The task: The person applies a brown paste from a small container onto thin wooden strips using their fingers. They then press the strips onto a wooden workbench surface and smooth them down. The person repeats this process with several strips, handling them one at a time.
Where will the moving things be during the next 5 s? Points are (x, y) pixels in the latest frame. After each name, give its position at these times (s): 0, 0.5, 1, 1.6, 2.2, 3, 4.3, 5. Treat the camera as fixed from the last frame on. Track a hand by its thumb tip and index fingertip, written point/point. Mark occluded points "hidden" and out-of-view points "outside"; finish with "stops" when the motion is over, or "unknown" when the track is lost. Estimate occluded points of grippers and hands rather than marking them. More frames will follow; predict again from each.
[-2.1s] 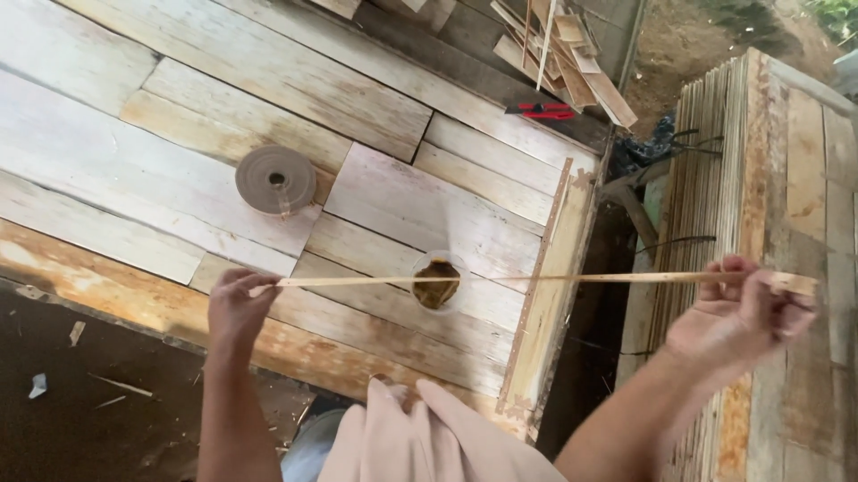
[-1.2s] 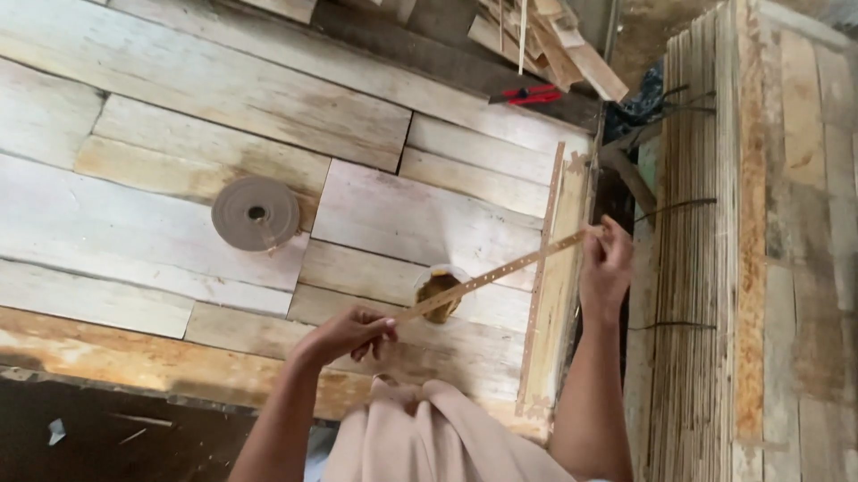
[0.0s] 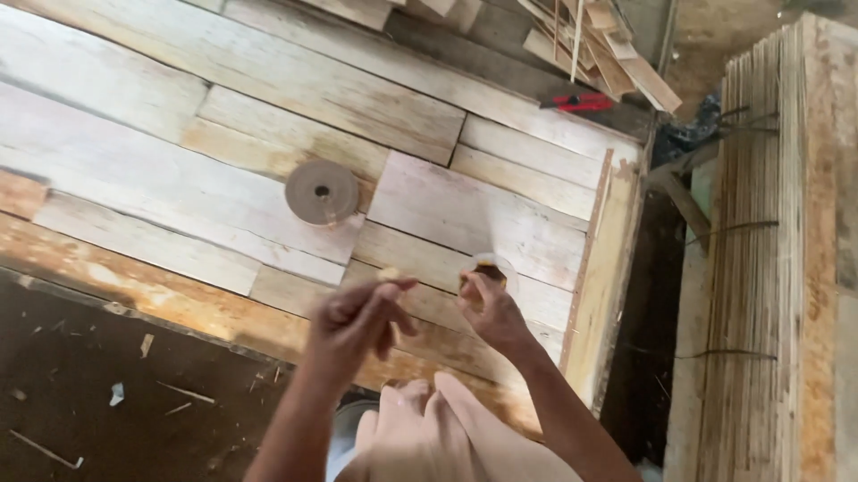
perforated brown tape strip: (436, 284) (438, 226) (424, 244) (429, 239) (439, 209) (424, 141) (450, 151) (451, 143)
left hand: (392, 295)/(414, 290) (419, 282)/(424, 244) (396, 162)/(396, 133) (404, 145)/(407, 113) (408, 145)/(409, 117) (441, 128)/(429, 145) (464, 116)/(461, 114) (468, 103)/(462, 104)
right hand: (459, 302)/(460, 278) (456, 142)/(467, 128) (485, 155)/(488, 145) (450, 149)/(453, 159) (482, 129)/(484, 128) (412, 153)/(403, 152) (437, 173)/(434, 176) (436, 179)/(434, 180)

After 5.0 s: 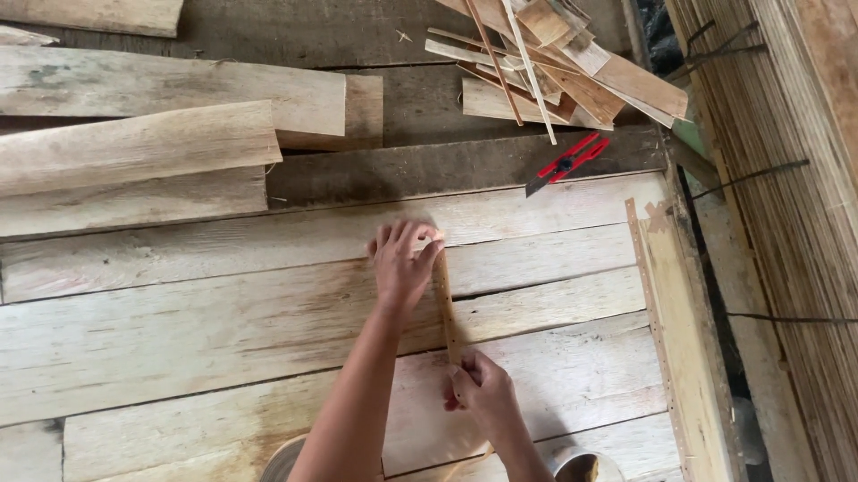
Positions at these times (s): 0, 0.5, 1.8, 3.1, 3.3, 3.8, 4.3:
perforated brown tape strip: (448, 308) (451, 317) (455, 331) (454, 310) (451, 300) (449, 302) (448, 295)
left hand: (442, 241)/(432, 239) (445, 261)/(449, 235) (458, 305)/(450, 248) (466, 343)/(465, 292) (464, 341)/(466, 296) (464, 347)/(467, 308) (473, 374)/(468, 302)
right hand: (454, 371)/(454, 376) (457, 372)/(457, 383) (463, 398)/(463, 413) (462, 396)/(465, 409) (465, 398)/(464, 412) (466, 399)/(466, 414) (454, 390)/(447, 390)

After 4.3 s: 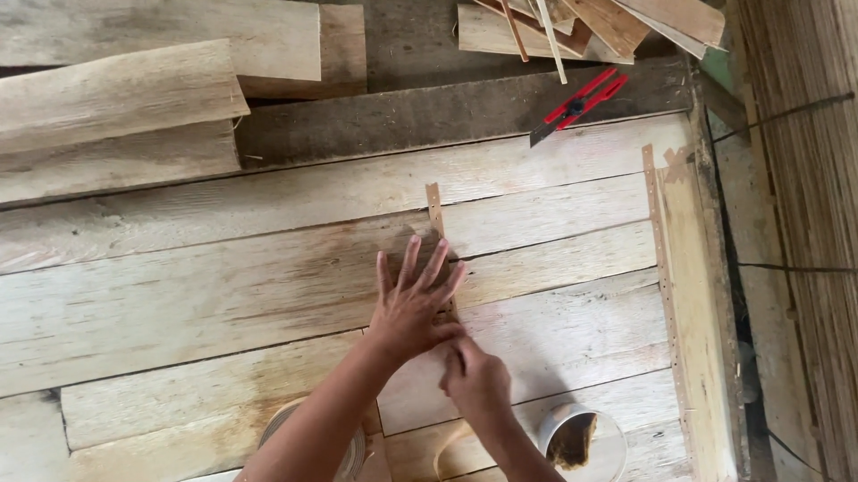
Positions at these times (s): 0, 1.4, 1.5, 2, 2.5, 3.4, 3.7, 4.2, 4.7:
brown paper tape roll: (298, 442) (298, 442) (298, 442) (298, 442) (298, 442) (298, 442) (298, 442) (298, 442) (316, 437)
perforated brown tape strip: hidden (503, 366) (504, 367) (509, 291) outside (584, 427) outside outside outside
left hand: (470, 334)/(464, 262) (468, 339)/(451, 249) (466, 339)/(451, 247) (440, 296)/(446, 233) outside outside outside outside outside/(328, 439)
right hand: (450, 352)/(443, 351) (443, 244)/(490, 207) (442, 257)/(489, 226) (441, 343)/(484, 310) outside (569, 457)/(546, 423) (580, 472)/(543, 419) outside outside

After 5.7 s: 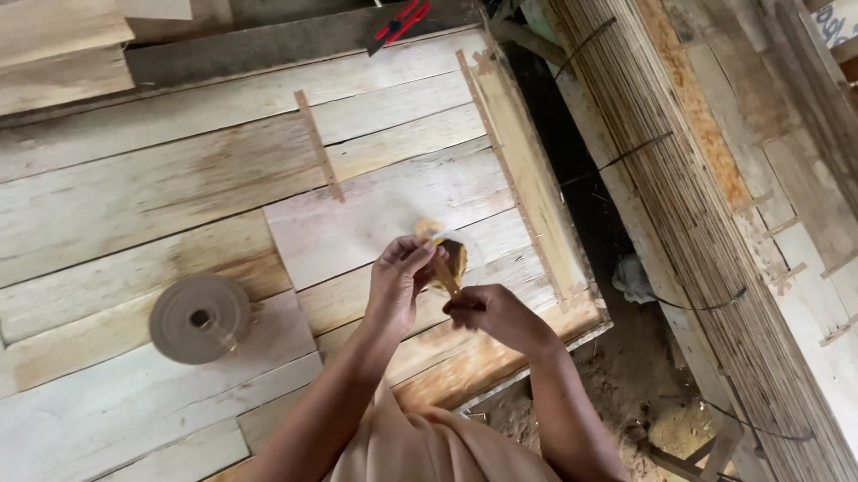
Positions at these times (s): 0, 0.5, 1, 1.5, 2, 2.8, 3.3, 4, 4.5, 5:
perforated brown tape strip: (445, 273) (423, 243) (360, 226) (307, 315) (288, 313) (287, 270) (286, 266) (288, 276) (295, 296) (299, 302)
left hand: (435, 244)/(425, 244) (398, 229)/(391, 230) (302, 198)/(294, 199) (247, 277)/(244, 260) (243, 260)/(250, 245) (256, 196)/(257, 193) (258, 200)/(250, 181) (268, 223)/(263, 191) (285, 242)/(268, 193) (296, 249)/(269, 191)
right hand: (447, 314)/(448, 315) (423, 285)/(440, 244) (416, 304)/(440, 255) (326, 332)/(330, 322) (315, 372)/(319, 378) (305, 334)/(311, 343) (306, 327)/(309, 336) (308, 337)/(313, 344) (310, 370)/(315, 376) (320, 378)/(327, 388)

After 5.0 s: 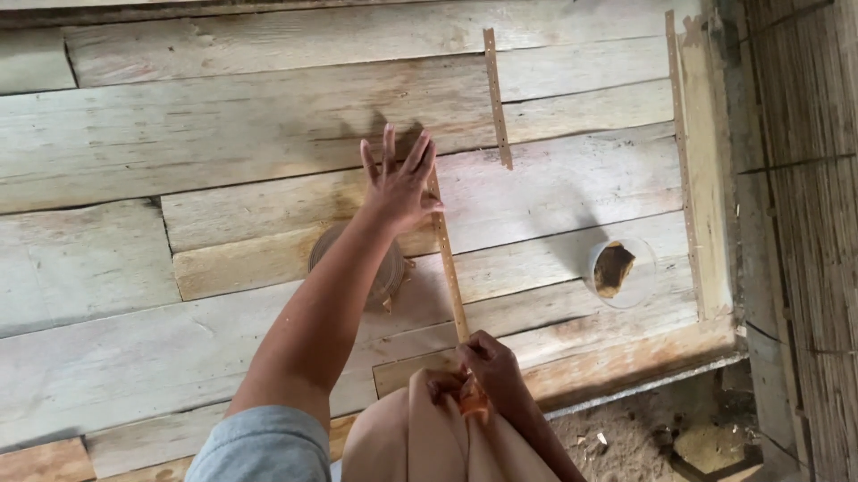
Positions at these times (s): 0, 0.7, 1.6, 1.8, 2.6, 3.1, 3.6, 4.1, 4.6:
perforated brown tape strip: (449, 268) (447, 268) (445, 267) (444, 264) (439, 246) (437, 235) (436, 236) (437, 236) (441, 216)
left hand: (448, 210)/(434, 141) (443, 238)/(442, 187) (449, 270)/(450, 236) (453, 281)/(450, 238) (459, 307)/(461, 264) (459, 315)/(456, 273) (466, 330)/(468, 292) (472, 358)/(467, 295) (459, 338)/(460, 276)
right hand: (461, 351)/(469, 363) (468, 374)/(470, 381) (468, 375)/(474, 399) (468, 372)/(472, 393) (464, 372)/(465, 390) (464, 369)/(463, 385) (462, 368)/(461, 387) (466, 372)/(465, 393) (467, 250)/(491, 231)

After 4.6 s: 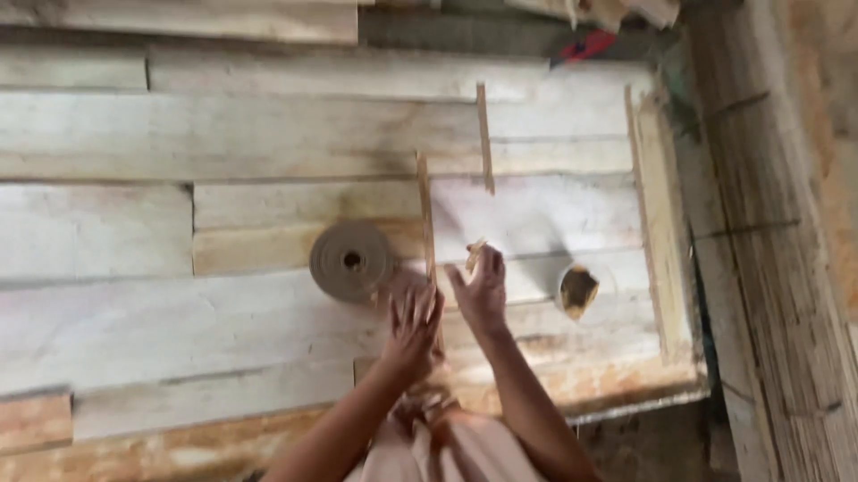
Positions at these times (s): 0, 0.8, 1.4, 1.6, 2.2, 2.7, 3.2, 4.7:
small brown tape scrap: (476, 250) (461, 146) (457, 120) (456, 164) (454, 246) (460, 316) (474, 402) (540, 400)
left hand: (435, 357)/(440, 295) (450, 285)/(427, 247) (454, 303)/(431, 268) (450, 294)/(432, 266) (420, 359)/(411, 321) (423, 351)/(417, 319) (475, 406)/(454, 367) (532, 403)/(547, 376)
right hand: (447, 266)/(469, 252) (420, 175)/(469, 132) (416, 152)/(470, 106) (415, 194)/(461, 155) (422, 284)/(457, 235) (432, 365)/(459, 304) (469, 413)/(469, 412) (543, 394)/(551, 411)

